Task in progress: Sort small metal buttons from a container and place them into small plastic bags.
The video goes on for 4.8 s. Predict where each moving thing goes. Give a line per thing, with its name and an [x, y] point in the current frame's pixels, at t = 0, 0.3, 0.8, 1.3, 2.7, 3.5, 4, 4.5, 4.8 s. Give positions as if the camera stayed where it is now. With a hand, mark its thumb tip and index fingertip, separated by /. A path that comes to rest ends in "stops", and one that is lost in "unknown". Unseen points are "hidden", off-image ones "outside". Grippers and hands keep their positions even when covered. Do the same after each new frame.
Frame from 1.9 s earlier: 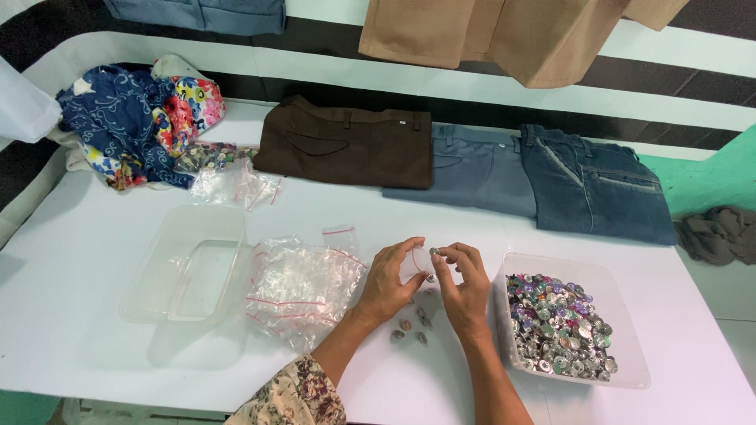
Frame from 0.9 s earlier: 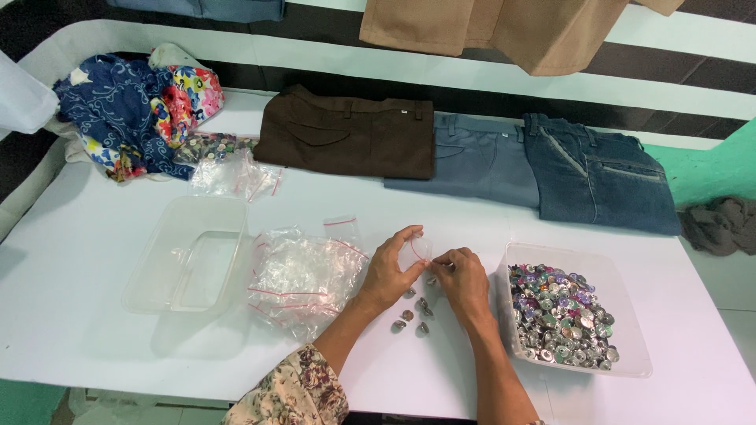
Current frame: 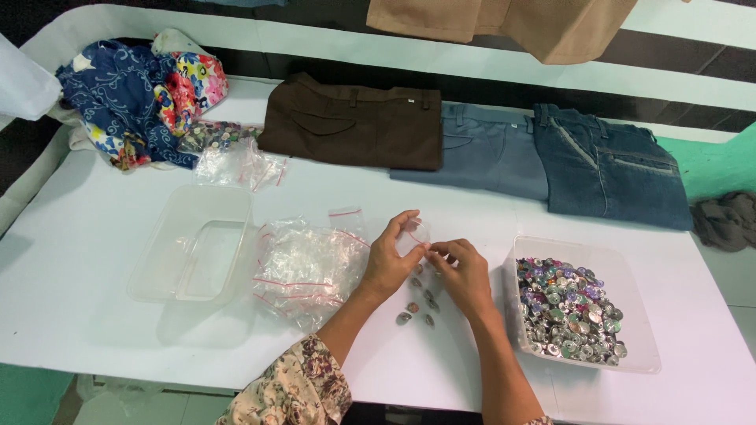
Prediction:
small clear zip bag: [415, 237] [413, 235] [422, 243] [420, 241] [412, 234] [427, 246] [409, 233] stops
left hand: [427, 248]/[416, 213] [427, 248]/[415, 214] [433, 255]/[427, 219] [431, 253]/[423, 217] [425, 243]/[413, 211] [434, 259]/[431, 223] [424, 243]/[410, 212] stops
right hand: [429, 254]/[432, 248] [420, 272]/[420, 266] [447, 239]/[447, 232] [451, 242]/[446, 237] [442, 247]/[442, 239] [452, 241]/[451, 232] [430, 263]/[427, 254] [414, 327]/[404, 304] [414, 309]/[409, 299]

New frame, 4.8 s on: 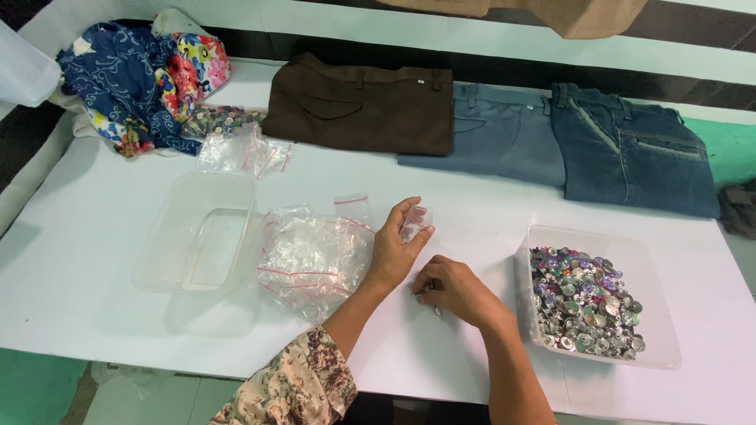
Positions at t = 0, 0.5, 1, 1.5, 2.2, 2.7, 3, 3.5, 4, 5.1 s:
small clear zip bag: [416, 222] [420, 226] [433, 237] [421, 226] [425, 228] [438, 240] [429, 230] [418, 223] [420, 223] [433, 235]
silver metal button: [437, 311] [437, 311] [437, 311] [437, 311] [437, 311] [437, 311] [437, 311] [436, 305] [434, 250] hidden
left hand: [432, 231]/[419, 200] [435, 234]/[423, 203] [442, 249]/[442, 214] [436, 236]/[424, 204] [439, 239]/[429, 205] [452, 256]/[449, 219] [443, 243]/[434, 209] [434, 232]/[421, 200] [436, 234]/[423, 202] [446, 247]/[440, 213]
right hand: [421, 301]/[416, 291] [445, 261]/[441, 251] [450, 235]/[453, 224] [436, 278]/[439, 258] [450, 269]/[440, 259] [460, 239]/[460, 226] [465, 232]/[462, 223] [438, 316]/[432, 303] [428, 259]/[426, 246] [465, 231]/[462, 220]

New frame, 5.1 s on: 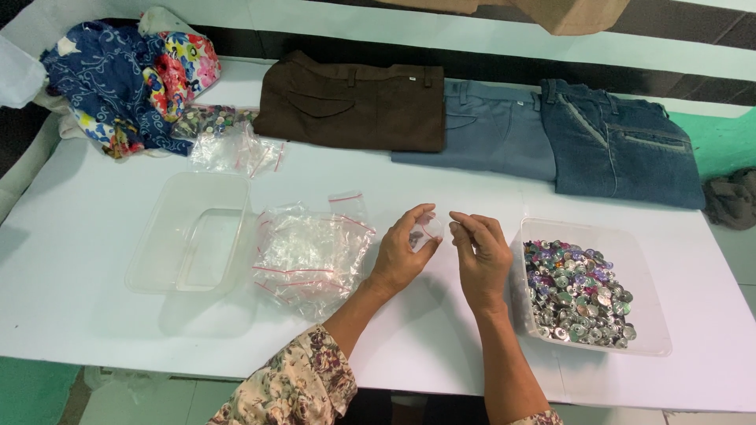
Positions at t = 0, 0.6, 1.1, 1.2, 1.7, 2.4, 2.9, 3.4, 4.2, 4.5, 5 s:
small clear zip bag: [426, 229] [421, 224] [427, 226] [443, 219] [439, 215] [447, 224] [441, 232] [438, 235] [440, 237] [436, 231] [443, 235]
left hand: [440, 241]/[433, 207] [442, 235]/[418, 208] [446, 236]/[417, 203] [435, 223]/[419, 199] [426, 216]/[425, 216] [437, 227]/[434, 227] [443, 229]/[439, 228] [437, 226]/[434, 230] [440, 230]/[438, 229] [428, 219]/[430, 220] [432, 222]/[432, 223]
right hand: [458, 224]/[455, 213] [463, 226]/[459, 210] [432, 236]/[427, 232] [449, 227]/[443, 222] [434, 243]/[438, 219] [457, 220]/[452, 220] [445, 226]/[441, 226] [430, 233]/[432, 226] [425, 240]/[433, 243] [426, 240]/[431, 240] [452, 221]/[443, 229]

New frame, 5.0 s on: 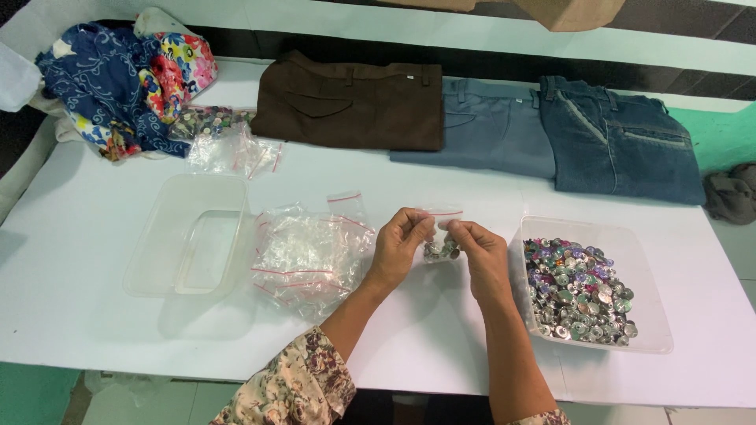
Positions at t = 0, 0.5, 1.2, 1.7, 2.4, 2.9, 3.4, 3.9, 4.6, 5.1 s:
small clear zip bag: [442, 234] [439, 235] [446, 230] [438, 235] [440, 240] [438, 240] [436, 238] [440, 240] [430, 249] [397, 243]
left hand: [431, 221]/[432, 222] [436, 224]/[438, 225] [420, 210]/[429, 209] [438, 225]/[434, 227] [435, 221]/[432, 225] [435, 224]/[432, 228] [434, 224]/[433, 229] [434, 226]/[434, 229] [424, 230]/[423, 228] [266, 266]/[258, 250]
right hand: [451, 220]/[442, 228] [451, 220]/[442, 226] [463, 219]/[451, 219] [443, 228]/[440, 227] [455, 223]/[452, 226] [450, 227]/[450, 226] [433, 235]/[437, 231] [417, 242]/[420, 239] [415, 245]/[416, 244] [394, 241]/[391, 238]

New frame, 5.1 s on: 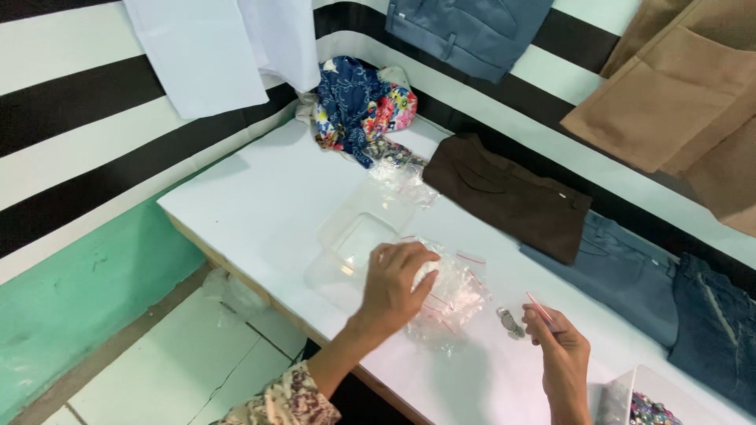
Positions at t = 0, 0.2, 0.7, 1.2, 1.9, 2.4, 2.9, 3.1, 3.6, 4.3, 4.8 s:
small clear zip bag: [522, 316] [483, 285] [365, 238] [348, 259] [364, 267] [377, 273] stops
left hand: [435, 273]/[435, 258] [383, 277]/[381, 258] [355, 278]/[353, 270] [354, 284]/[350, 270] [418, 297]/[422, 279] outside outside outside outside outside outside
right hand: [530, 313]/[524, 309] [493, 277]/[486, 273] [367, 232]/[364, 227] [341, 246]/[347, 256] [435, 290]/[426, 274] outside outside outside outside outside outside

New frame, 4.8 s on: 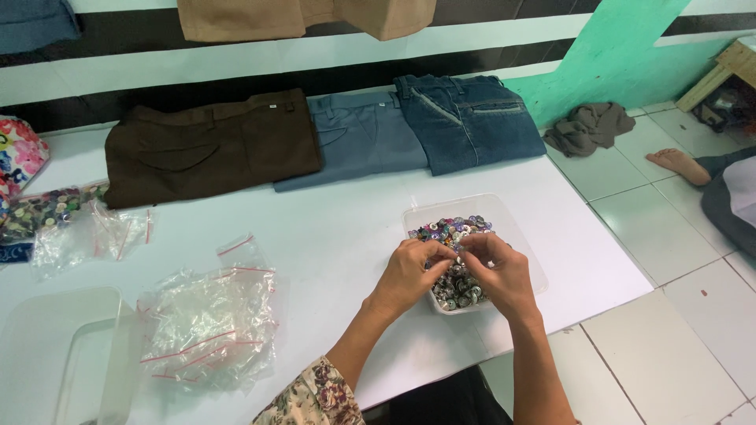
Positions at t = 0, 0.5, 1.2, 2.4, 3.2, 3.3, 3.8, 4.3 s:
greenish metal button: hidden hidden [436, 233] [333, 240] stops
dark metal button: hidden hidden [456, 247] [348, 237] stops
left hand: [450, 263]/[453, 257] [450, 263]/[453, 256] [437, 244]/[437, 235] [329, 245]/[334, 235] [447, 267]/[450, 260] [448, 267]/[449, 261] [445, 266]/[448, 261] [453, 269]/[453, 251]
right hand: [462, 256]/[461, 241] [460, 264]/[455, 247] [459, 257]/[457, 246] [352, 236]/[346, 228] [468, 257]/[462, 250] [463, 263]/[461, 254] [475, 262]/[470, 255] [462, 266]/[461, 258]

